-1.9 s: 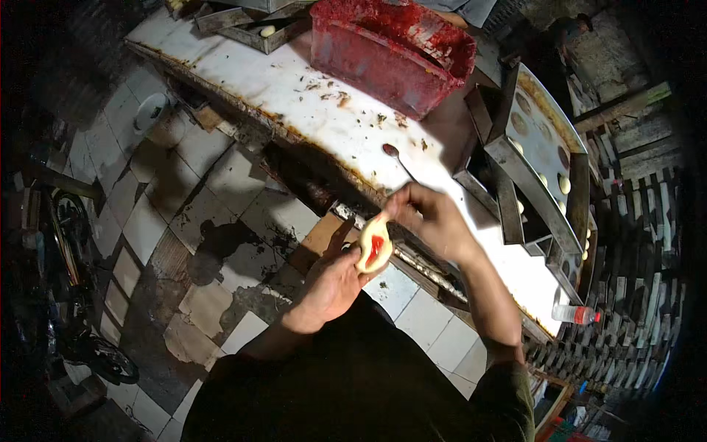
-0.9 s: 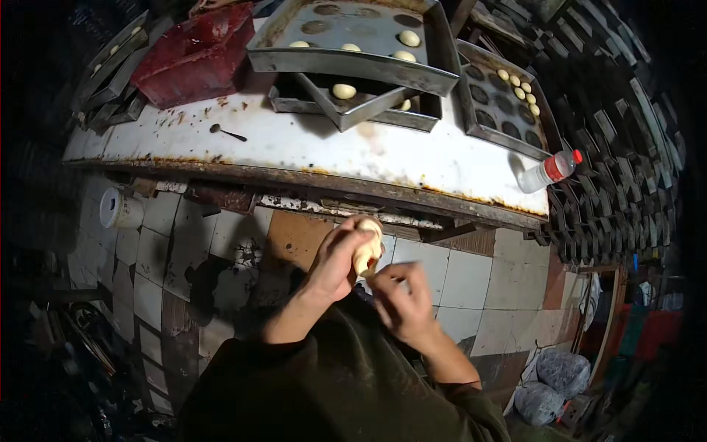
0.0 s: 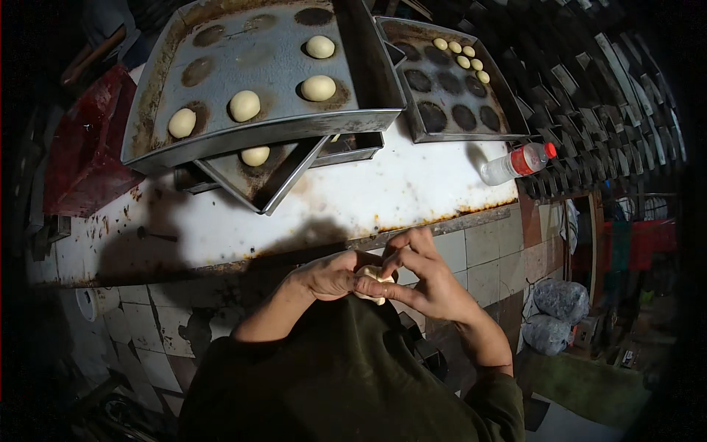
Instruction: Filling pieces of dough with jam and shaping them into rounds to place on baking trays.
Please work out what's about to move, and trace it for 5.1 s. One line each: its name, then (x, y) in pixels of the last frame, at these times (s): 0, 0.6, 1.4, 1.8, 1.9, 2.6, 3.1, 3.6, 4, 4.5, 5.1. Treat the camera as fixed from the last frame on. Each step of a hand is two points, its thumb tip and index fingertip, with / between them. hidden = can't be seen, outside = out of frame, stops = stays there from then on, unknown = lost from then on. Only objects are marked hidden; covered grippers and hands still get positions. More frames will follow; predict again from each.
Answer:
pale dough ball: (373, 283) (449, 269) (330, 243) (360, 246) (375, 241) hidden hidden (243, 55) stops
pale dough ball: (483, 76) (483, 76) (483, 76) (483, 76) (483, 76) (483, 76) (483, 76) (483, 76) (483, 76) (459, 97) (348, 197)
left hand: (371, 280)/(391, 274) (460, 290)/(449, 280) (329, 228)/(332, 220) (370, 227)/(379, 224) (385, 217)/(395, 219) (382, 259)/(350, 232) (331, 289)/(332, 257) (283, 302)/(283, 288) (271, 299)/(271, 299) (305, 308)/(302, 309) (271, 358)/(265, 350)
right hand: (386, 289)/(392, 279) (461, 279)/(458, 261) (348, 259)/(351, 248) (380, 251)/(379, 239) (395, 250)/(395, 235) (413, 210)/(413, 208) (433, 232)/(425, 219) (248, 47)/(253, 35) (486, 36)/(487, 36) (471, 79)/(474, 76) (340, 225)/(333, 189)

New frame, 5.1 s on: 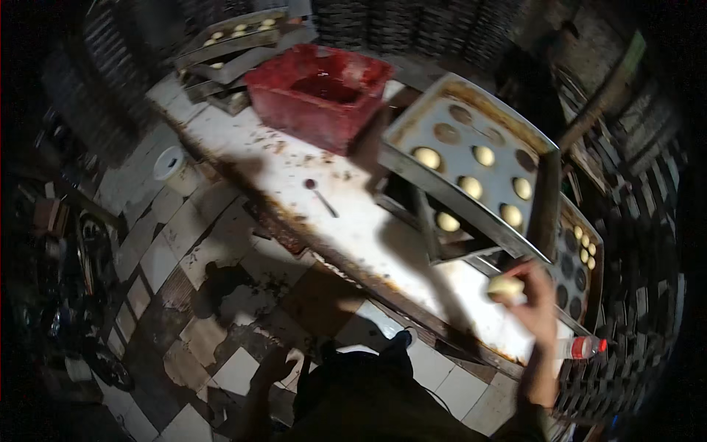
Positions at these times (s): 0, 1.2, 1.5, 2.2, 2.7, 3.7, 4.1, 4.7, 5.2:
metal spoon: (320, 197) (318, 102) (314, 125) (307, 180) (339, 194) (346, 200) stops
pale dough ball: (505, 287) (262, 169) (266, 146) (278, 149) (271, 205) (329, 356) (383, 351) (424, 307) (462, 351)
left hand: (299, 354)/(297, 345) (253, 157)/(269, 164) (258, 135)/(273, 140) (253, 148)/(278, 142) (253, 198)/(271, 186) (316, 353)/(344, 326) (375, 351)/(388, 336) (423, 295)/(422, 288) (473, 337)/(479, 329)
right hand: (494, 298)/(507, 276) (322, 93)/(324, 95) (324, 118)/(328, 121) (311, 182)/(309, 174) (333, 203)/(332, 193) (337, 341)/(340, 337) (369, 380)/(381, 371) (424, 334)/(435, 326) (473, 353)/(478, 344)

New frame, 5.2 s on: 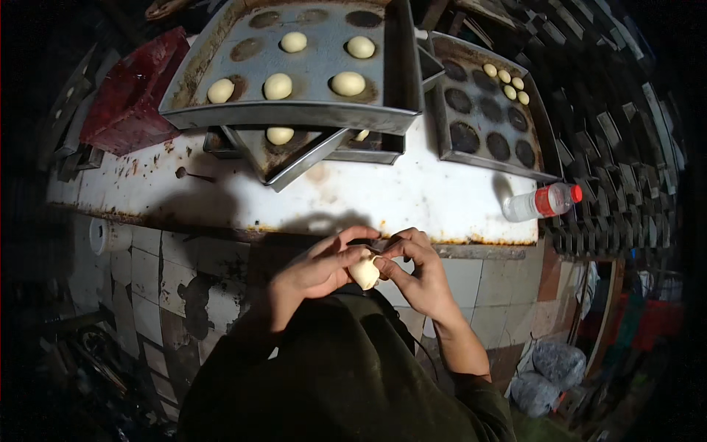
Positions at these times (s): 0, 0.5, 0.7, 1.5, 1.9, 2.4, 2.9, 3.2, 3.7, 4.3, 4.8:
pale dough ball: (365, 271) (347, 257) (341, 274) (330, 298) (384, 277) (384, 260) (364, 234) (388, 227) (415, 202) hidden hidden
left hand: (363, 253)/(375, 235) (341, 249)/(342, 236) (339, 276)/(328, 238) (312, 314)/(317, 271) (394, 261)/(414, 251) (399, 240)/(416, 222) (359, 213)/(379, 175) (395, 197)/(404, 178) (437, 217)/(422, 168) (368, 240)/(362, 209) (300, 271)/(322, 244)
right hand: (376, 271)/(378, 257) (364, 286)/(376, 280) (358, 311)/(361, 303) (324, 324)/(333, 313) (416, 295)/(419, 283) (409, 259)/(414, 244) (358, 224)/(375, 210) (397, 219)/(412, 216) (454, 188)/(453, 188) (425, 203)/(427, 202) (238, 47)/(238, 41)

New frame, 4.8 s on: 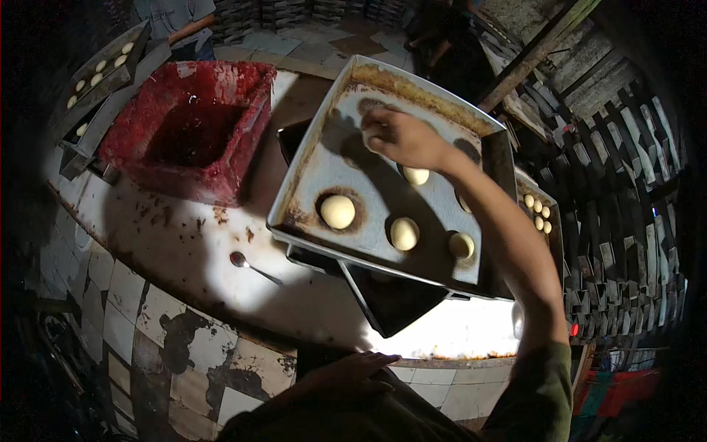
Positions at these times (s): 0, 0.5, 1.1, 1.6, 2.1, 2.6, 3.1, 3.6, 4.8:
metal spoon: (254, 269) (254, 269) (254, 269) (254, 269) (245, 263) (176, 196) (169, 170) (163, 142) (241, 272)
pale dough ball: (539, 222) (539, 222) (417, 317) (265, 383) (243, 314) (222, 266) (248, 284) (240, 244) (273, 311)
left hand: (385, 394)/(397, 368) (415, 375)/(416, 355) (444, 373)/(440, 355) (262, 415)/(263, 402) (209, 332)/(217, 318) (130, 253)/(151, 243) (142, 276)/(152, 249) (137, 236)/(157, 227) (200, 350)/(210, 333)
right hand: (373, 162)/(366, 147) (543, 177)/(541, 176) (538, 204)/(540, 206) (289, 432)/(279, 422) (262, 274)/(261, 266) (200, 210)/(190, 194) (221, 155)/(222, 153) (183, 140)/(191, 138) (200, 344)/(201, 337)

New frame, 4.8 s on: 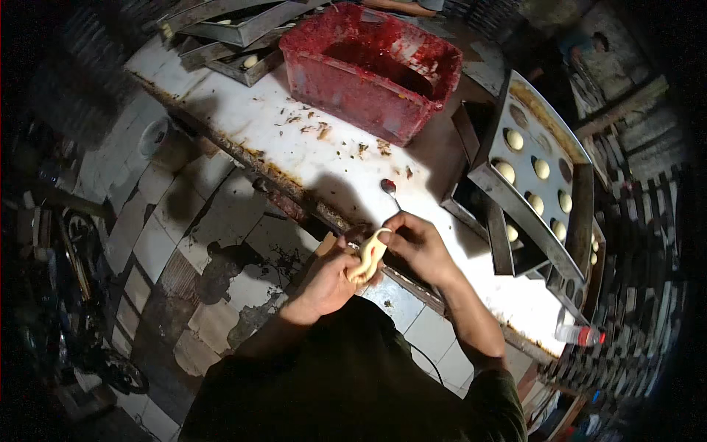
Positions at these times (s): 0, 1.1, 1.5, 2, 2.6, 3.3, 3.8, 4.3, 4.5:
pale dough ball: (368, 257) (501, 382) (515, 351) (525, 320) hidden hidden (586, 194) (564, 173) (568, 172)
pale dough ball: (594, 259) (594, 259) (594, 259) (594, 259) (594, 259) (557, 294) (499, 335) (430, 301) (421, 300)
left hand: (356, 259)/(374, 243) (512, 387)/(518, 381) (528, 355)/(537, 335) (541, 312)/(538, 305) (558, 296)/(555, 284) (594, 258)/(595, 252) (499, 327)/(499, 321) (430, 309)/(431, 299) (423, 304)/(421, 288)
right hand: (375, 248)/(374, 242) (510, 388)/(517, 384) (527, 359)/(534, 352) (531, 332)/(536, 328) (527, 323)/(528, 319) (500, 332)/(497, 324) (585, 192)/(583, 188) (565, 158)/(564, 165) (597, 154)/(592, 164)

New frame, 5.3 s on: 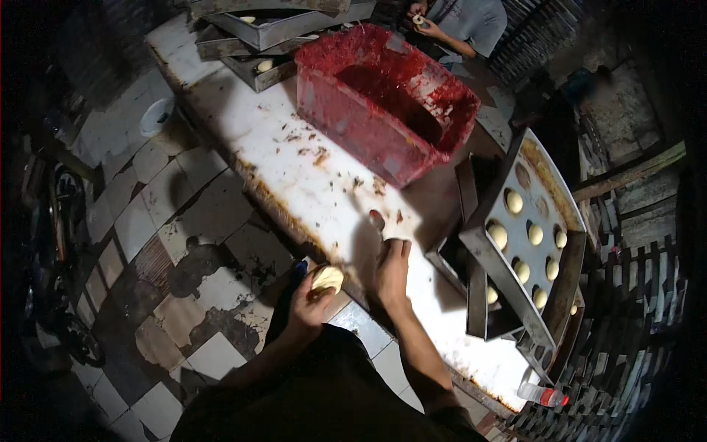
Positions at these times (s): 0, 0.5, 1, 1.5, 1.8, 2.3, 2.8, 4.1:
metal spoon: (381, 231) (408, 196) (443, 149) (390, 241) (386, 249) (381, 261) stops
pale dough ball: (326, 281) (359, 214) (378, 154) (353, 202) (354, 264) (381, 310) (465, 359) hidden
left hand: (336, 292)/(331, 269) (355, 203)/(363, 204) (347, 152)/(379, 144) (348, 222)/(348, 183) (347, 270)/(353, 226) (376, 313)/(391, 302) (472, 357)/(478, 360) (447, 382)/(453, 356)
right hand: (381, 253)/(385, 242) (414, 148)/(411, 152) (460, 165)/(455, 168) (395, 259)/(395, 251) (390, 265)/(387, 259) (384, 334)/(389, 322) (469, 380)/(478, 374) (493, 350)/(494, 352)

